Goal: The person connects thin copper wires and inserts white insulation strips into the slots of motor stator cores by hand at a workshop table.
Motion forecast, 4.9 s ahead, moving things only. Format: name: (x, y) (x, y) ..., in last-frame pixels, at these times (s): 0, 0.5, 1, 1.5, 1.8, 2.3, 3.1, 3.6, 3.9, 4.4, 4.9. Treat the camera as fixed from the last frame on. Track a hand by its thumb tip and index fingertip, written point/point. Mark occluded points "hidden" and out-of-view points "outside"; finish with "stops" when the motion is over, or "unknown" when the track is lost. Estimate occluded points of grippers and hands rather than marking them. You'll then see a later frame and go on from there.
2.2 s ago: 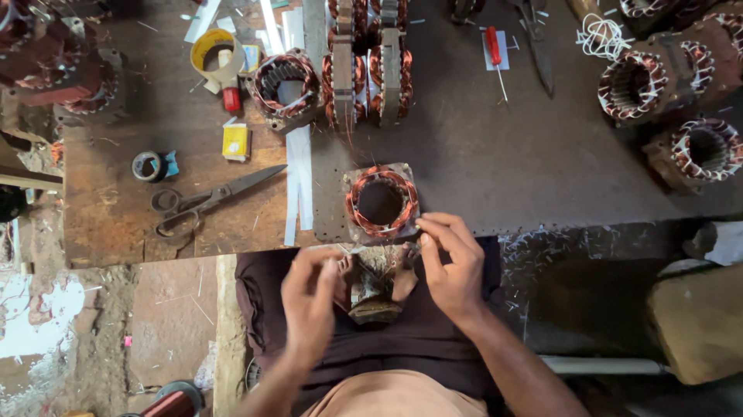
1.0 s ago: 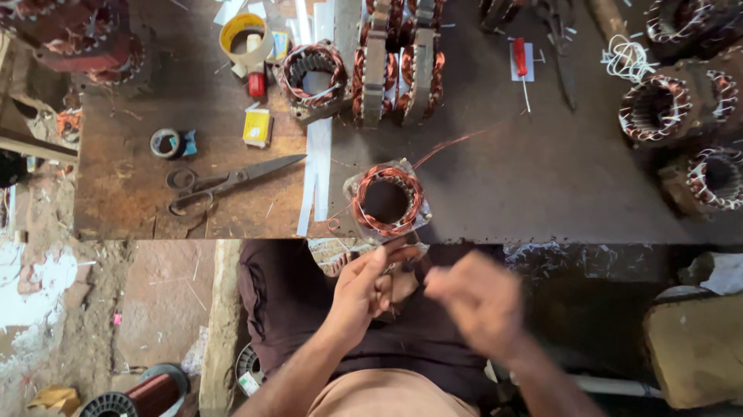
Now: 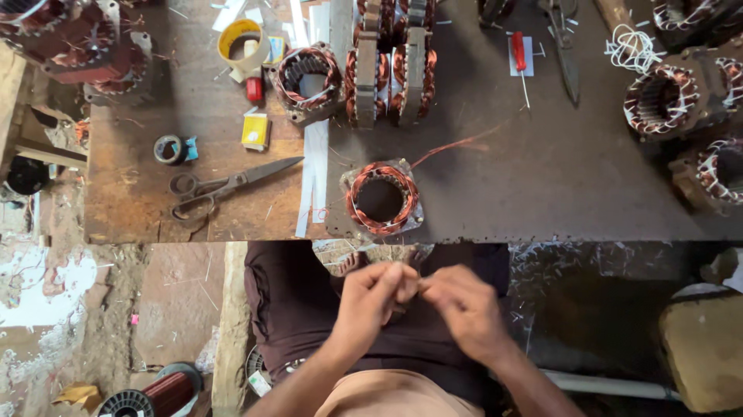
square stator core with copper windings and wire leads: (381, 199) (381, 199) (381, 199) (381, 199) (381, 199) (388, 218) (382, 212) stops
left hand: (396, 269)/(412, 280) (407, 268)/(417, 254) (385, 272)/(393, 255) (383, 279)/(406, 255) (387, 274)/(408, 259) (361, 269)/(347, 236) (402, 264)/(419, 270) (398, 288)/(413, 302) (403, 304)/(417, 315) (413, 322)/(419, 326) (407, 321)/(410, 324)
right hand: (428, 289)/(424, 284) (429, 305)/(433, 297) (410, 288)/(411, 282) (425, 279)/(421, 276) (443, 235)/(435, 220) (433, 262)/(430, 249) (457, 320)/(456, 313) (450, 263)/(433, 264) (447, 231)/(438, 229) (424, 290)/(422, 275) (390, 253)/(396, 256)

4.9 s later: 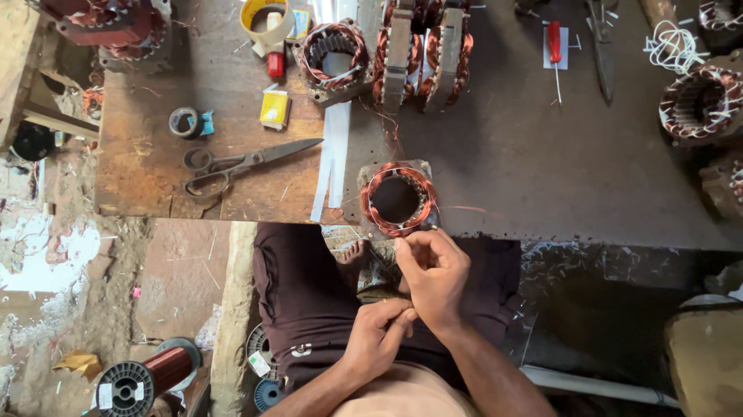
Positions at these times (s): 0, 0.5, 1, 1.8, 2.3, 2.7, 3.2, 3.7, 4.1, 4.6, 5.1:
left hand: (412, 312)/(415, 315) (392, 242)/(409, 246) (392, 244)/(397, 248) (399, 275)/(402, 278) (397, 275)/(412, 283) (415, 294)/(418, 295) (402, 277)/(420, 257) (397, 271)/(403, 258) (392, 282)/(407, 260) (394, 277)/(409, 263) (388, 250)/(395, 237)
right hand: (400, 243)/(406, 246) (457, 289)/(458, 286) (448, 291)/(449, 288) (445, 311)/(445, 307) (512, 273)/(519, 254) (414, 286)/(419, 263) (420, 306)/(422, 298) (404, 291)/(405, 285) (410, 283)/(409, 277) (455, 267)/(445, 268) (453, 251)/(450, 243)

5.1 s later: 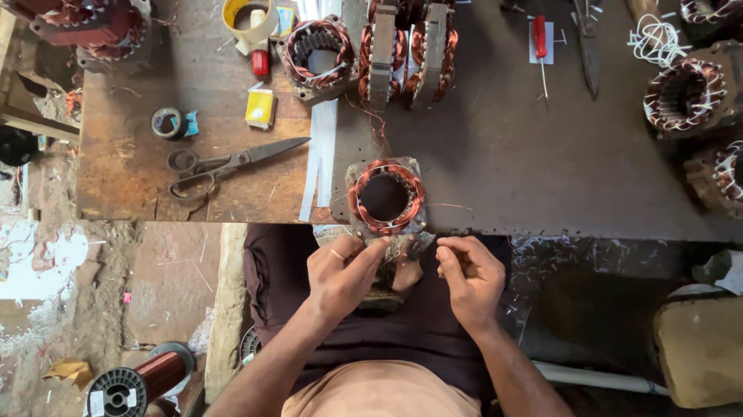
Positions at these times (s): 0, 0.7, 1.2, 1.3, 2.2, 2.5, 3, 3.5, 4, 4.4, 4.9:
left hand: (378, 250)/(385, 237) (350, 282)/(339, 228) (383, 299)/(358, 251) (382, 290)/(352, 242) (354, 262)/(386, 273) (357, 227)/(409, 241) (415, 285)/(419, 292) (402, 266)/(417, 251) (392, 265)/(400, 252) (388, 282)/(409, 252) (392, 279)/(408, 264)
right hand: (443, 249)/(441, 242) (423, 251)/(421, 227) (436, 229)/(432, 193) (431, 245)/(432, 210) (417, 267)/(397, 270) (464, 271)/(447, 281) (433, 279)/(428, 266) (435, 307)/(437, 301) (416, 284)/(417, 282) (418, 279)/(416, 271) (450, 275)/(445, 269)

